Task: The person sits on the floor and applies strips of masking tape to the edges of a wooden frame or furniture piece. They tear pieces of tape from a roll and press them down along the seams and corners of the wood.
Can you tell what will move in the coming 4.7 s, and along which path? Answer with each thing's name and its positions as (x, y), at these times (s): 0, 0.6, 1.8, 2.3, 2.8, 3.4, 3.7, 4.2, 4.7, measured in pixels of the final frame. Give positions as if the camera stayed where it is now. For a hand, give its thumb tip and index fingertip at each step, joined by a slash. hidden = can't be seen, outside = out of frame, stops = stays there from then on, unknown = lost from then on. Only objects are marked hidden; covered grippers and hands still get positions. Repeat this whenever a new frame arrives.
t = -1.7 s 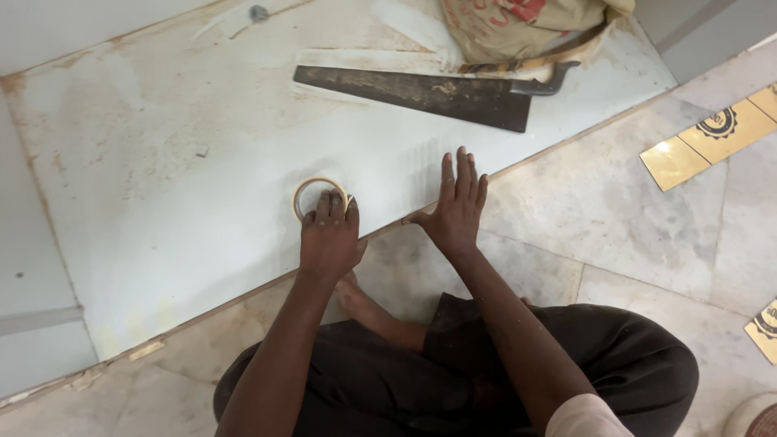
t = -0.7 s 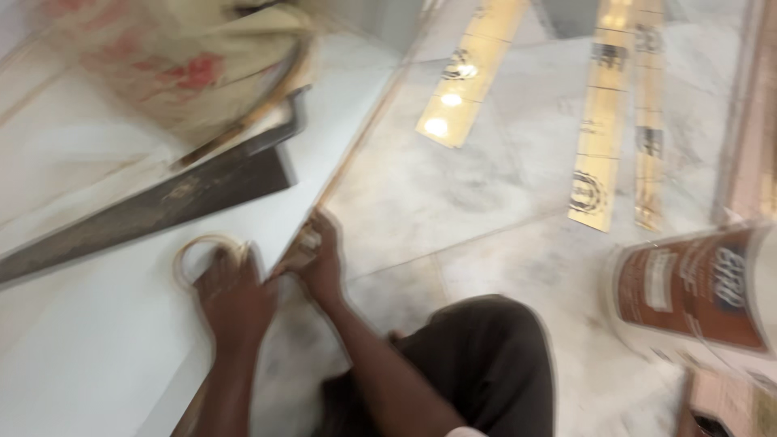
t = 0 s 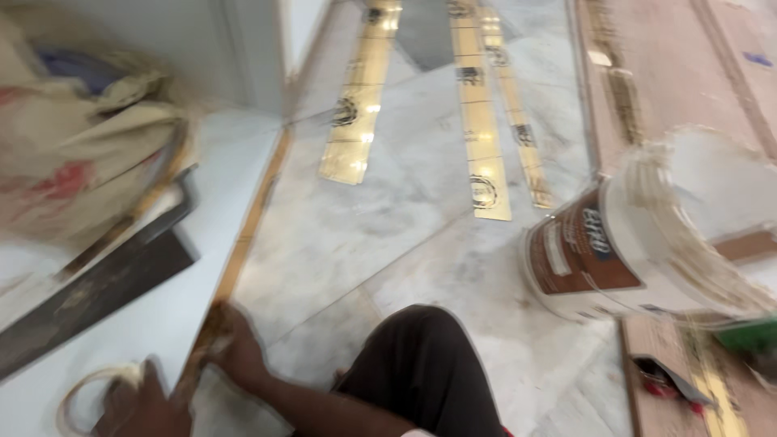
roll of cream masking tape: (103, 399) outside outside outside outside outside outside outside outside
left hand: (196, 372)/(168, 349) outside outside outside outside outside outside outside outside
right hand: (201, 357)/(226, 314) outside/(171, 406) outside outside (176, 434)/(129, 402) (251, 393)/(251, 388) outside outside outside

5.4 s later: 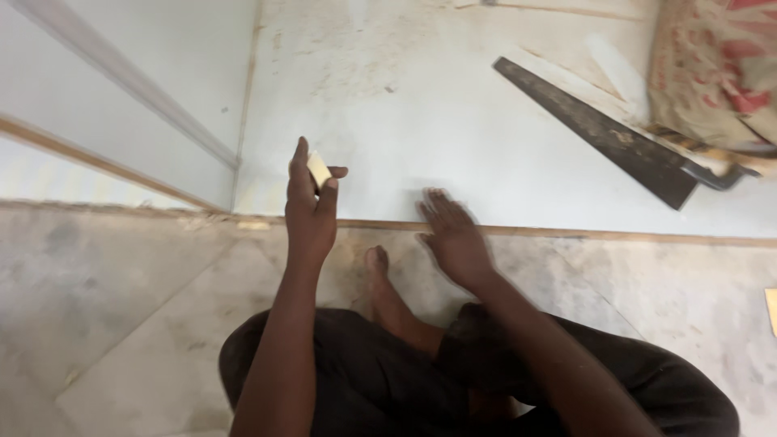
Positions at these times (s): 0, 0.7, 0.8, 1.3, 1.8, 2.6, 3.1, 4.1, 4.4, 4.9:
roll of cream masking tape: (318, 171) (322, 202) (338, 201) (435, 244) (459, 239) (422, 237) (370, 196) (353, 196) (353, 197) hidden
left hand: (331, 177)/(300, 139) (330, 193)/(298, 164) (349, 201)/(312, 167) (436, 263)/(404, 192) (389, 257)/(382, 280) (387, 230)/(392, 230) (362, 212)/(362, 218) (358, 211)/(362, 214) stops
right hand: (421, 237)/(424, 202) (583, 225)/(614, 209) (612, 215)/(624, 215) (442, 274)/(445, 247) (453, 279)/(459, 264) (430, 252)/(420, 231) (370, 211)/(371, 193) (354, 207)/(364, 195) (354, 208)/(364, 197) (351, 199)/(357, 190)

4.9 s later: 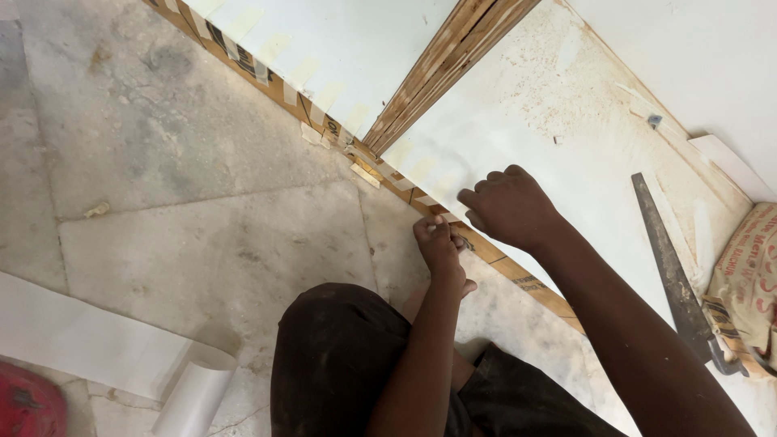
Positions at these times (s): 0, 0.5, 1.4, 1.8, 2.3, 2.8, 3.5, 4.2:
roll of cream masking tape: hidden hidden (533, 176) (527, 191) (563, 217) (528, 276) (518, 221) (539, 193)
left hand: (440, 217)/(442, 222) (439, 214)/(452, 237) (465, 196)/(422, 217) (466, 192)/(426, 217) (479, 195)/(428, 215) (518, 262)/(510, 253) (455, 239)/(458, 241) (455, 233)/(469, 252)
right hand: (474, 216)/(480, 211) (481, 196)/(491, 195) (467, 196)/(488, 188) (475, 187)/(487, 187) (557, 216)/(563, 212) (528, 274)/(520, 253) (508, 244)/(510, 242) (506, 212)/(503, 210)

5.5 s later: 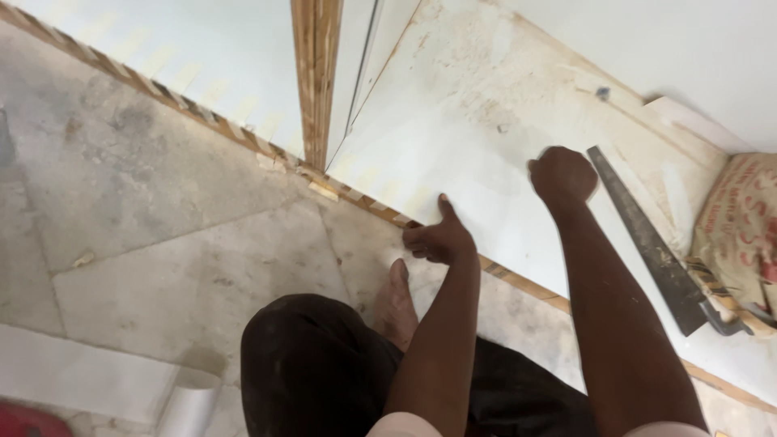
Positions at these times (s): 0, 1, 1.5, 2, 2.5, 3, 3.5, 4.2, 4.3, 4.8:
roll of cream masking tape: (537, 168) (535, 305) (509, 289) (512, 298) (499, 233) (488, 226) (486, 216) (500, 203) (501, 201) (510, 192)
left hand: (445, 197)/(414, 230) (395, 229)/(422, 244) (445, 258)/(449, 258) (493, 284)/(489, 283) (445, 252)/(442, 253) (445, 248)/(444, 248) (444, 245)/(446, 248) (440, 241)/(450, 250) (435, 240)/(449, 248) (458, 229)/(443, 247)
right hand: (529, 167)/(538, 172) (537, 284)/(535, 285) (506, 299)/(506, 280) (510, 308)/(505, 286) (490, 254)/(491, 252) (482, 247)/(483, 251) (480, 238)/(481, 243) (468, 221)/(474, 213) stops

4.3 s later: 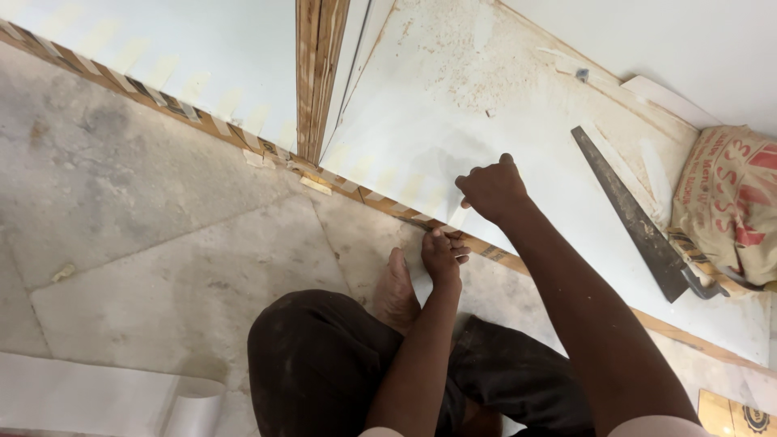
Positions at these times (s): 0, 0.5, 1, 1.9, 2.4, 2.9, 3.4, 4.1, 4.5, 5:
roll of cream masking tape: (502, 183) (510, 174) (514, 199) (528, 298) (506, 307) (484, 289) (494, 219) (517, 216) (510, 203) (503, 193)
left hand: (435, 226)/(448, 233) (457, 214)/(442, 232) (465, 205)/(442, 238) (436, 227)/(451, 237) (508, 327)/(501, 299) (483, 321)/(490, 303) (487, 245)/(481, 248) (499, 250)/(489, 252) (497, 242)/(485, 244) (500, 229)/(492, 229)
right hand: (466, 204)/(473, 193) (464, 207)/(475, 197) (476, 199)/(478, 197) (549, 287)/(535, 270) (521, 311)/(507, 293) (494, 304)/(490, 297) (467, 261)/(466, 262) (455, 254)/(457, 249) (454, 254)/(446, 270) (467, 261)/(466, 273)

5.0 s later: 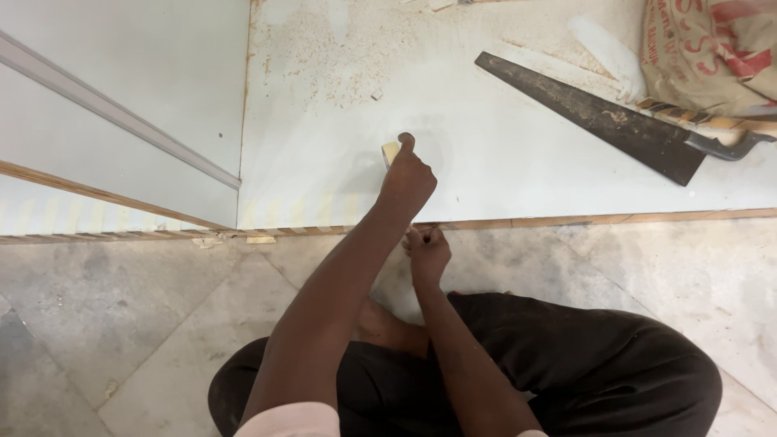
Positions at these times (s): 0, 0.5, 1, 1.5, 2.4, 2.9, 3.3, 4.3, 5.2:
roll of cream masking tape: (392, 154) (388, 148) (386, 148) (365, 157) (310, 178) (407, 241) (425, 255) (414, 181) (426, 176)
left hand: (409, 186)/(404, 190) (407, 179)/(401, 181) (407, 181)/(402, 186) (405, 191)/(401, 192) (316, 170)/(313, 159) (426, 266)/(428, 201) (436, 284)/(452, 222) (436, 213)/(431, 221) (445, 217)/(439, 225)
right hand: (410, 227)/(416, 238) (406, 207)/(428, 195) (405, 195)/(427, 185) (407, 197)/(427, 184) (409, 176)/(436, 176) (435, 250)/(432, 233) (442, 263)/(443, 255) (436, 239)/(436, 241) (434, 231)/(439, 242)

